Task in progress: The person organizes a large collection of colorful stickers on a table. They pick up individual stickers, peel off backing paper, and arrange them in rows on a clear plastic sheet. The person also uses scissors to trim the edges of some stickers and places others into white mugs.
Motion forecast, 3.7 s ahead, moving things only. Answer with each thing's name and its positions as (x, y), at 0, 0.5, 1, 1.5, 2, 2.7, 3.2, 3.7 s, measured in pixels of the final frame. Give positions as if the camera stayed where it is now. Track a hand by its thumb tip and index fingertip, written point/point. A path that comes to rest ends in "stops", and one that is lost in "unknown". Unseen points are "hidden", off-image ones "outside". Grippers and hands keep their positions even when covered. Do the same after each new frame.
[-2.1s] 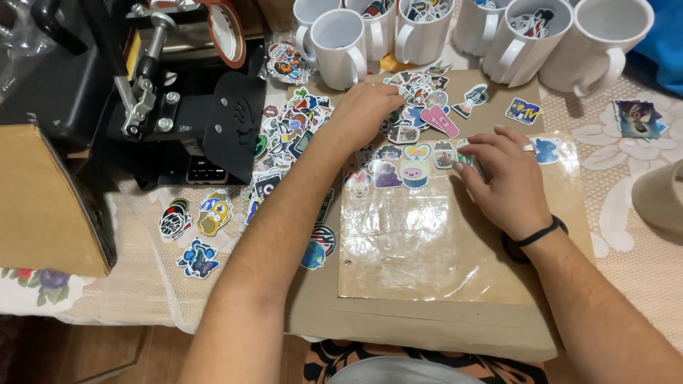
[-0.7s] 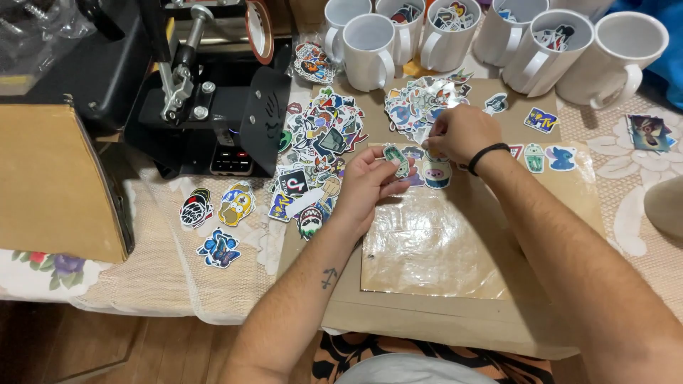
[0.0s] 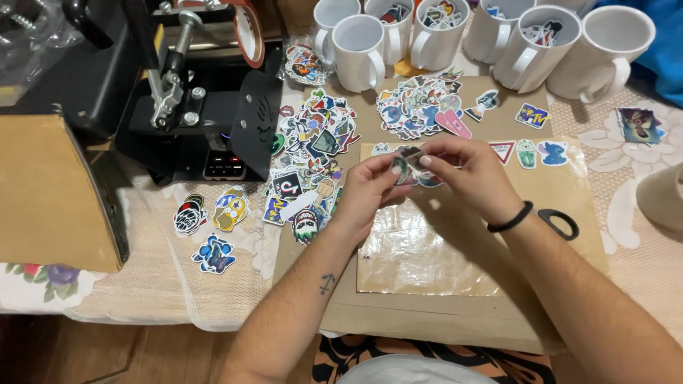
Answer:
drink cup stickers: (407, 164) (433, 182) (532, 168) (621, 176) (607, 172) stops
left hand: (398, 170)/(402, 159) (426, 193)/(428, 170) (437, 201)/(439, 181) (437, 198)/(442, 190) (434, 198)/(439, 191) (430, 194)/(437, 190) stops
right hand: (425, 159)/(420, 148) (444, 186)/(439, 172) (535, 176)/(533, 161) (626, 179)/(632, 170) (610, 174)/(618, 167) (448, 127)/(462, 112) (615, 109)/(640, 105) (612, 130)/(644, 130)

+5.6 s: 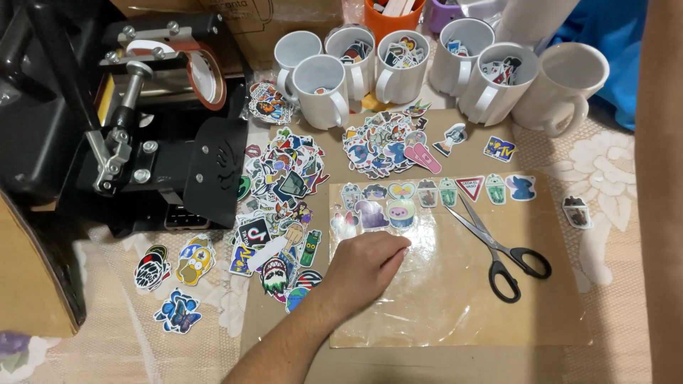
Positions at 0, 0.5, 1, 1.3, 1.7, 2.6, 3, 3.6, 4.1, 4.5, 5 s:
pink bandage stickers: (423, 158) (423, 158) (421, 157) (408, 219) (400, 236) (405, 250) (412, 250) (578, 164) stops
blue and yellow MTV sticker: (499, 149) (499, 149) (499, 149) (499, 149) (499, 149) (499, 149) (499, 149) (499, 149) (497, 147) (615, 131) (613, 159)
left hand: (401, 251)/(411, 246) (404, 263)/(409, 260) (400, 259)/(409, 253) (403, 238)/(398, 212) (395, 236)/(400, 235) (402, 247)/(410, 239) (408, 250)/(405, 221) (405, 246)/(411, 239) (406, 254)/(414, 248) stops

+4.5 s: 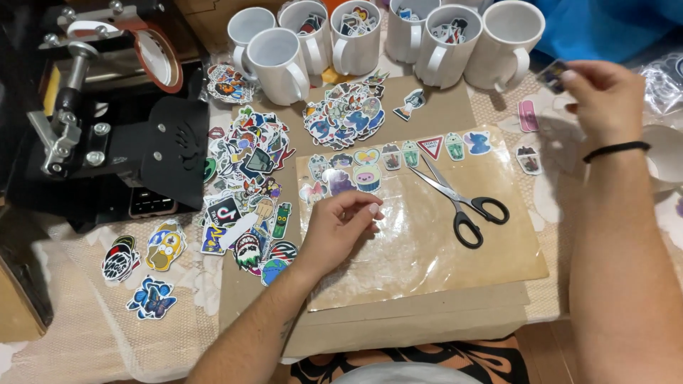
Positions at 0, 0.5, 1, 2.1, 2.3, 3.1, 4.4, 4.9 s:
blue and yellow MTV sticker: (554, 77) (558, 109) stops
black, white and blue figure sticker: (410, 103) (410, 103) (398, 109) (404, 111) (403, 111) (382, 221) stops
bunch of blue Stitch stickers: hidden hidden hidden hidden hidden hidden (276, 166) (292, 172)
left hand: (374, 208)/(382, 204) (372, 207)/(379, 203) (373, 210)/(381, 204) (382, 220)/(390, 216) (382, 220)/(390, 216) (291, 164)/(297, 157) (276, 161)/(275, 145) (288, 159)/(291, 150)
right hand: (564, 71)/(563, 64) (561, 101)/(568, 83) (408, 106)/(398, 107) (414, 110)/(414, 99) (415, 96)/(411, 101) (360, 137)/(359, 116) (322, 147)/(308, 125) (322, 109)/(323, 103)

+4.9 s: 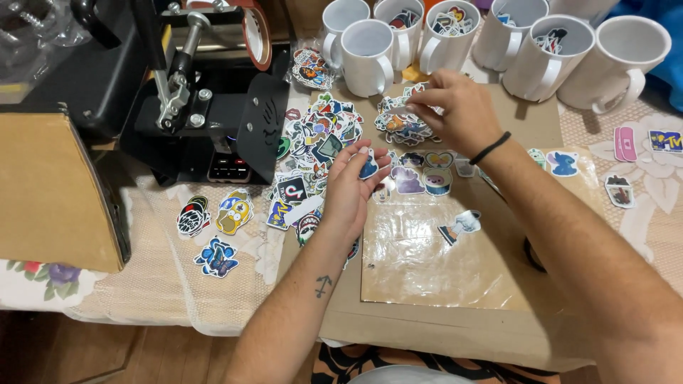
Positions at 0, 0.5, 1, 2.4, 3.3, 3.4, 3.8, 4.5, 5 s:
bunch of blue Stitch stickers: (366, 164) (420, 179) (425, 211) (406, 160) (415, 178) (417, 176) (422, 176) (510, 126) (530, 115)
left hand: (365, 151)/(368, 143) (399, 157)/(415, 164) (427, 195)/(439, 191) (384, 154)/(396, 151) (399, 168)/(406, 163) (391, 165)/(404, 159) (402, 164)/(421, 150) (388, 157)/(419, 160) (392, 158)/(415, 161)
right hand: (407, 107)/(409, 101) (440, 179)/(436, 149) (425, 198)/(420, 178) (430, 161)/(433, 167) (430, 191)/(443, 160) (435, 185)/(441, 160) (425, 191)/(437, 160) (514, 131)/(526, 114) (530, 116)/(550, 101)

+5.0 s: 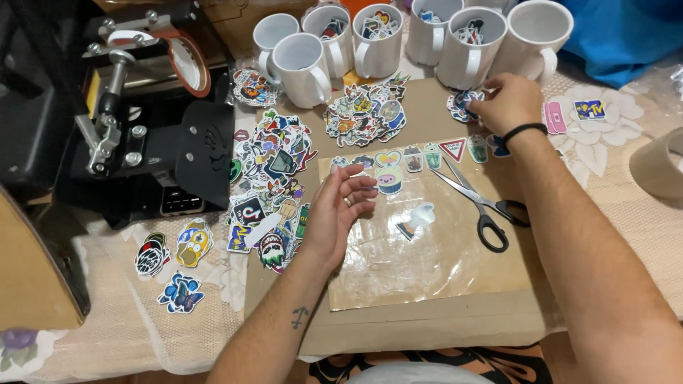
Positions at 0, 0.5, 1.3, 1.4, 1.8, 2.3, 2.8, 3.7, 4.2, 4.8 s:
dark-haired cartoon character sticker: hidden hidden hidden (369, 141) (384, 203) (392, 199) (382, 204) (388, 207) (423, 185) (416, 183)
red and black cartoon character sticker: hidden hidden hidden hidden (379, 186) (388, 192) (378, 201) (302, 156) (306, 157) (309, 159)
left hand: (334, 168)/(359, 167) (329, 172)/(331, 162) (322, 170)/(324, 161) (329, 166)/(339, 159) (377, 191)/(374, 176) (382, 195)/(385, 187) (377, 191)/(382, 193) (286, 156)/(294, 161) (294, 158)/(299, 165) (295, 159)/(304, 164)
right hand: (467, 105)/(483, 88) (376, 117)/(371, 108) (367, 120)/(364, 119) (383, 152)/(368, 146) (399, 203)/(397, 199) (404, 190)/(397, 185) (390, 201)/(383, 198) (400, 205)/(390, 179) (431, 177)/(424, 165) (422, 177)/(419, 164)

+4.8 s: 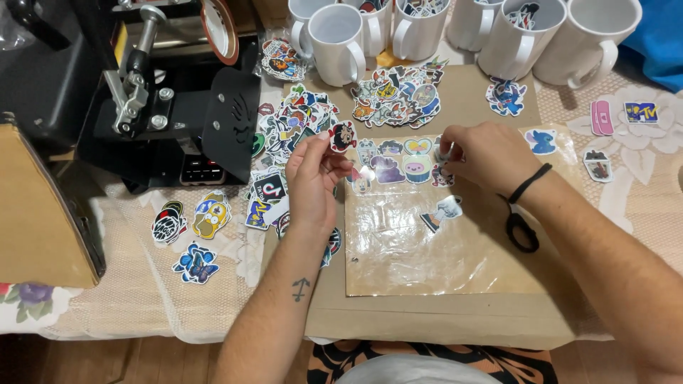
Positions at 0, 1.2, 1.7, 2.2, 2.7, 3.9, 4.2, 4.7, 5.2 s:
red and black cartoon character sticker: (341, 137) (409, 181) (407, 180) (432, 183) (469, 168) stops
black-handled scissors: (514, 219) (514, 219) (514, 219) (514, 219) (514, 219) (549, 211) (583, 227) (613, 211) hidden
left hand: (325, 136)/(333, 142) (399, 170)/(402, 177) (394, 168)/(399, 176) (418, 176)/(415, 171) (406, 174)/(408, 167) (402, 175)/(406, 170) (469, 226)/(473, 178) (486, 207)/(479, 172) (374, 164)/(379, 157)
right hand: (450, 167)/(449, 154) (450, 181)/(446, 162) (449, 166)/(447, 159) (424, 185)/(419, 170) (476, 169)/(469, 154) (533, 215)/(526, 205) (585, 250)/(558, 224) (579, 217)/(572, 199) (401, 114)/(396, 102)

